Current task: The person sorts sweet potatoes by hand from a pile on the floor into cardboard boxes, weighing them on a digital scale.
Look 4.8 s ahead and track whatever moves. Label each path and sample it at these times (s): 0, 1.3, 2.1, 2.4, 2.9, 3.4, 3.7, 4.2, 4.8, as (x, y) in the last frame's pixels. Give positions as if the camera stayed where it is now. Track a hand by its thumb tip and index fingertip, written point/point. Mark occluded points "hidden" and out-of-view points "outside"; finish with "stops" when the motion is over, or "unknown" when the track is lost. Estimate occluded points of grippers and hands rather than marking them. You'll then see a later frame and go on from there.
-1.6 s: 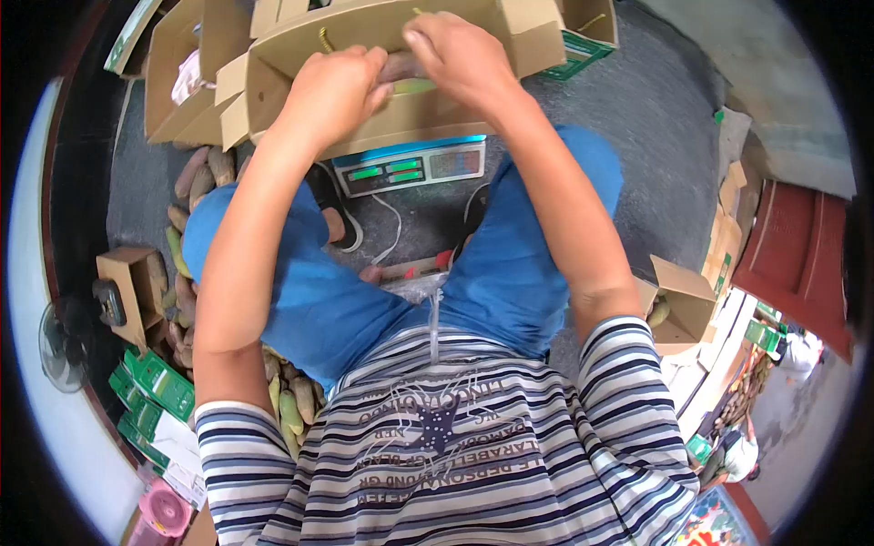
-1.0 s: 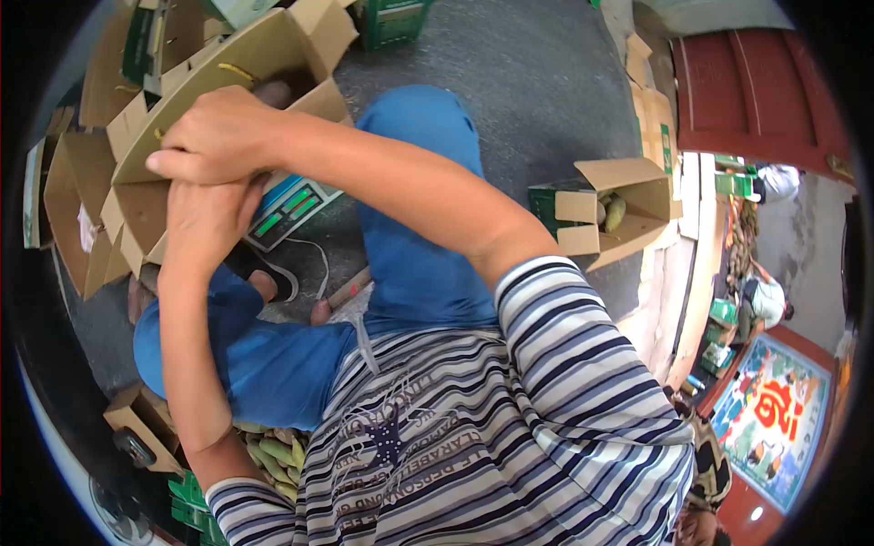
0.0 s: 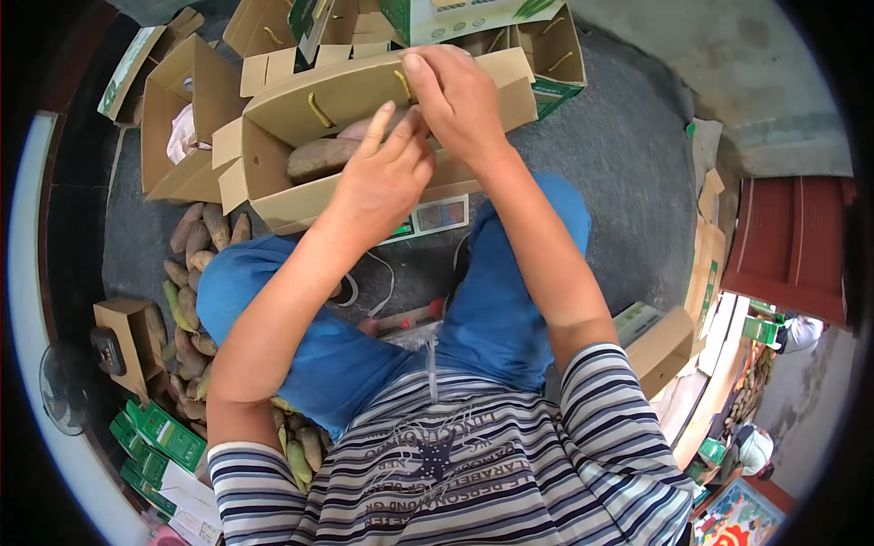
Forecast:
green and white cardboard box with yellow handles: hidden hidden hidden hidden hidden (656, 322) (633, 301) (636, 254) (607, 91)
left hand: (413, 185)/(431, 149) (410, 209)/(424, 164) (373, 190)/(366, 163) (378, 184)/(373, 164) (373, 173)/(372, 164) (378, 181)/(376, 165) unknown
right hand: (407, 66)/(408, 72) (331, 160)/(349, 163) (441, 94)/(435, 84) (444, 156)/(448, 152) (413, 169)/(423, 162) (466, 153)/(467, 137) (636, 261)/(668, 257) (624, 278)/(631, 279) (587, 122)/(597, 106)

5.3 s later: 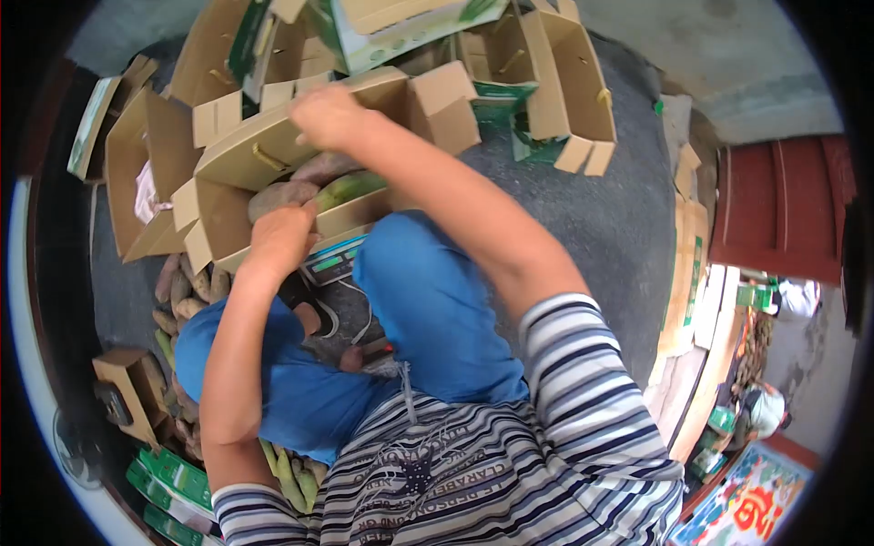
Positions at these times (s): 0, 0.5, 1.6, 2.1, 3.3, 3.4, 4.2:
green and white cardboard box with yellow handles: (311, 171) (366, 164) (609, 352) (630, 345) stops
green and white cardboard box with yellow handles: (563, 93) (563, 93) (563, 93) (569, 97) (516, 176) (462, 143) (305, 175)
left hand: (309, 236)/(306, 216) (377, 226)/(377, 220) (366, 209)/(366, 186) (357, 229)/(356, 205) (355, 278)/(357, 271) (361, 274)/(364, 267) (365, 269)/(359, 240)
right hand: (301, 139)/(302, 117) (400, 130)/(405, 113) (665, 328)/(673, 320) (556, 134)/(564, 133) (543, 249)/(547, 237) (505, 214)/(507, 196) (342, 238)/(320, 229)

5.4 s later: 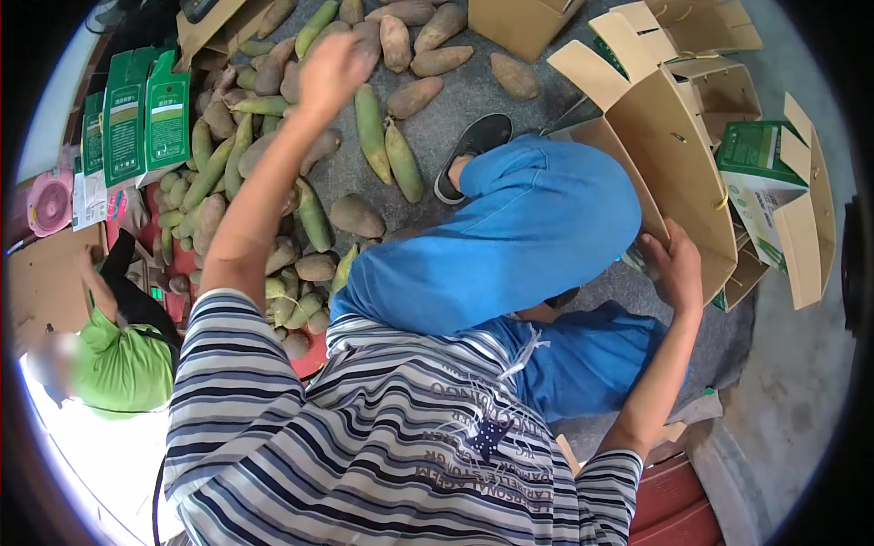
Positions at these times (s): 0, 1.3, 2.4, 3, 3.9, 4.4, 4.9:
green and white cardboard box with yellow handles: (655, 171) (674, 173) (655, 176) (638, 158) (689, 203) (647, 174) (642, 167)
long brown sweet potato: (257, 154) (341, 143) hidden hidden hidden hidden hidden
ear of corn in green husk: (271, 184) (271, 184) (271, 184) (277, 178) (671, 145) (654, 184) (654, 184)
left hand: (361, 57)/(359, 36) (342, 140)/(337, 149) (409, 108)/(412, 87) (279, 200)/(259, 178) (664, 176)/(671, 104) (286, 210)/(287, 192) (260, 260)/(273, 230)

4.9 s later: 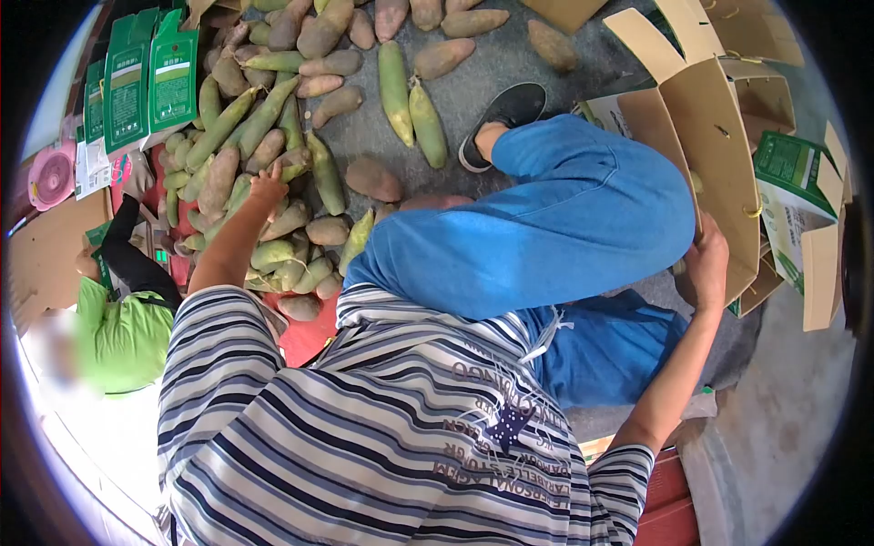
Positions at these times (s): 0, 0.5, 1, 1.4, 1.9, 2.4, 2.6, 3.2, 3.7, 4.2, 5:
green and white cardboard box with yellow handles: (690, 164) (695, 156) (703, 158) (691, 128) (690, 158) (691, 159) (694, 161) (702, 168) (711, 174) stops
two ears of corn in green husks: (284, 169) (357, 120) (480, 24) (752, 150) (660, 102) stops
large brown sweet potato: hidden hidden hidden (287, 232) (293, 218) (295, 213) (299, 213) (304, 218) (358, 159) (492, 82) (465, 69)
left hand: (269, 223)/(283, 191) (360, 155)/(369, 118) (527, 104)/(516, 10) (766, 231)/(773, 161) (416, 124)/(414, 103) (290, 214)/(262, 194) (293, 219)/(269, 203) (296, 241)/(283, 222) (340, 172)/(331, 151) (458, 82)/(440, 44) (458, 59)/(438, 41)

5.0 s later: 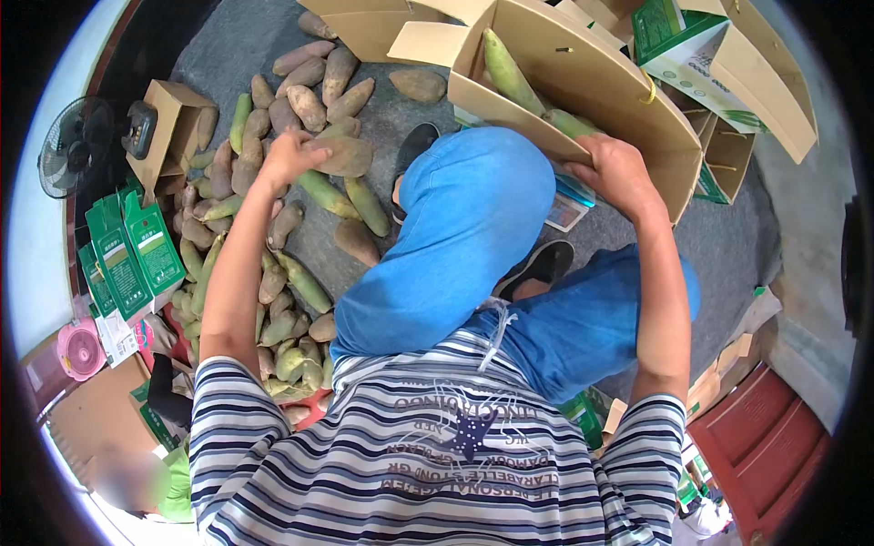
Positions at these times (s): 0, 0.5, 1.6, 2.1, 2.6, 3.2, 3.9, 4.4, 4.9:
green and white cardboard box with yellow handles: (574, 102) (573, 101) (573, 115) (573, 129) (574, 126) (608, 130) (580, 124) (566, 106) (639, 192)
large brown sweet potato: (336, 156) (492, 31) (547, 102) stops
plump tapered brown sweet potato: (356, 242) (356, 242) (360, 235) (319, 190) (336, 114) (665, 184) stops
left hand: (327, 152)/(311, 144) (363, 22)/(361, 6) (363, 237)/(338, 218) (338, 193)/(316, 177) (336, 119)/(303, 107) (600, 130)/(619, 71) (540, 142)/(550, 124) (545, 137)/(549, 125) (635, 245)/(638, 239)
right hand: (573, 168)/(580, 151) (570, 167)/(576, 148) (579, 133)/(589, 137) (602, 129)/(610, 129) (637, 119)/(639, 122) (721, 116)/(695, 103) (690, 101)/(691, 93) (608, 88)/(623, 80) (690, 226)/(695, 218)

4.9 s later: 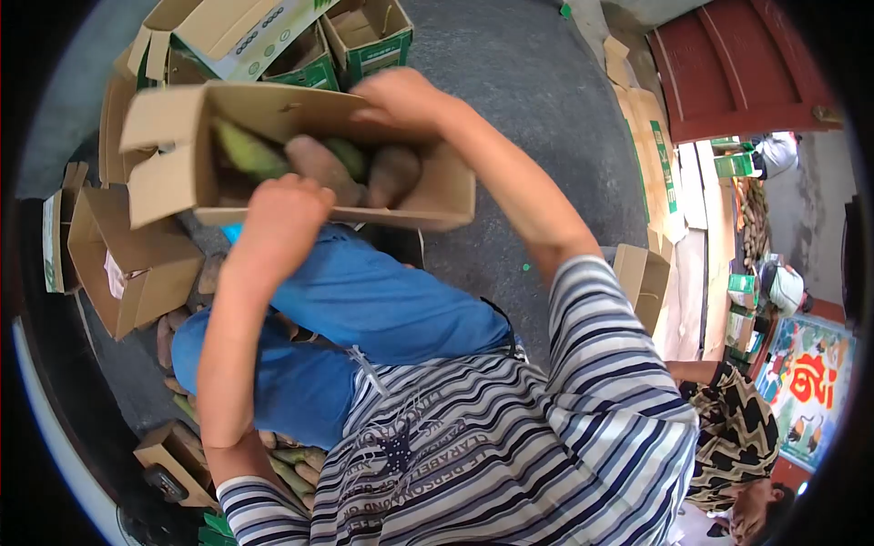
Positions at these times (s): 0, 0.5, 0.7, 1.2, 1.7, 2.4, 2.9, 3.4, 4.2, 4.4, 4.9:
green and white cardboard box with yellow handles: (321, 157) (579, 196) (611, 207) (521, 267) stops
green and white cardboard box with yellow handles: (246, 30) (246, 30) (246, 30) (246, 30) (267, 11) (231, 162) (234, 198) (242, 202) stops
green and white cardboard box with yellow handles: hidden hidden hidden hidden hidden hidden hidden hidden (574, 148) (568, 150) (493, 156)
left hand: (317, 215)/(312, 211) (436, 196)/(454, 168) (328, 202)/(327, 176) (292, 194)/(281, 179) (279, 228)/(269, 221) (303, 238)/(301, 235) (315, 266)/(314, 251) (296, 252)/(296, 246) (299, 263)/(290, 245) stops
right hand: (355, 119)/(357, 105) (603, 220)/(607, 228) (625, 229)/(623, 237) (559, 109)/(558, 97) outside (225, 207)/(216, 203) (246, 244)/(225, 233) (301, 173)/(287, 154) (640, 96)/(654, 91) (646, 118)/(669, 108) (454, 172)/(465, 163)

